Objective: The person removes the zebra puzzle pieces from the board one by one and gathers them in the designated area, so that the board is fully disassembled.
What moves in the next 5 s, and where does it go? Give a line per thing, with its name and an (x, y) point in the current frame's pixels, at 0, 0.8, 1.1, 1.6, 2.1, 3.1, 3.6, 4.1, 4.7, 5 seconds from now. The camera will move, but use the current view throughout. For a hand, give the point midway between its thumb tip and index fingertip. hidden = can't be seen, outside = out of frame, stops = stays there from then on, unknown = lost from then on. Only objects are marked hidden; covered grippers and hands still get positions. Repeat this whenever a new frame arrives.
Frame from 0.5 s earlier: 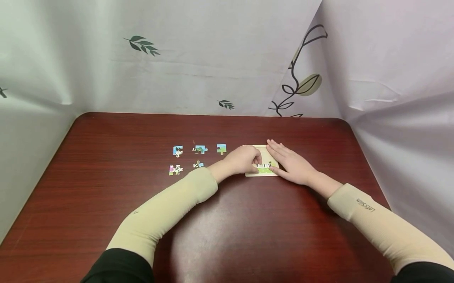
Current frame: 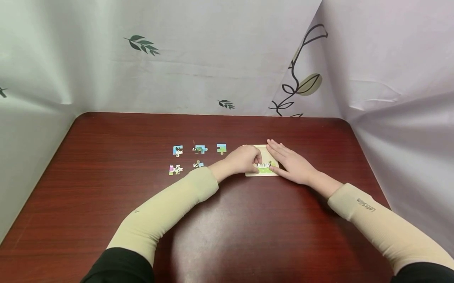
green edge puzzle piece with zebra legs: (263, 168) (264, 169) (264, 168) (262, 168) (262, 168) (228, 178) (204, 186) (200, 191) stops
left hand: (257, 169) (256, 168) (256, 168) (254, 166) (253, 165) (221, 174) (196, 184) (191, 188) stops

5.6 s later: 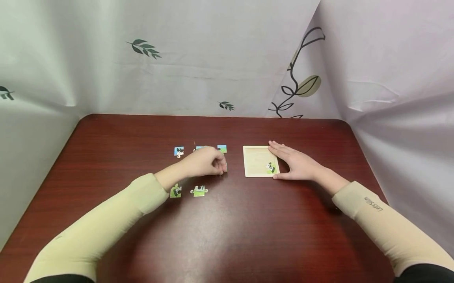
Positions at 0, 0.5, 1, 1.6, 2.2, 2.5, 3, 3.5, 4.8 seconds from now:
green corner puzzle piece with zebra stripes: (271, 167) (271, 167) (271, 167) (271, 168) (271, 168) (271, 167) (264, 168) (241, 168) (223, 189)
left hand: (219, 173) (251, 166) (259, 162) (266, 164) (267, 164) (268, 163) (262, 163) (238, 162) (217, 183)

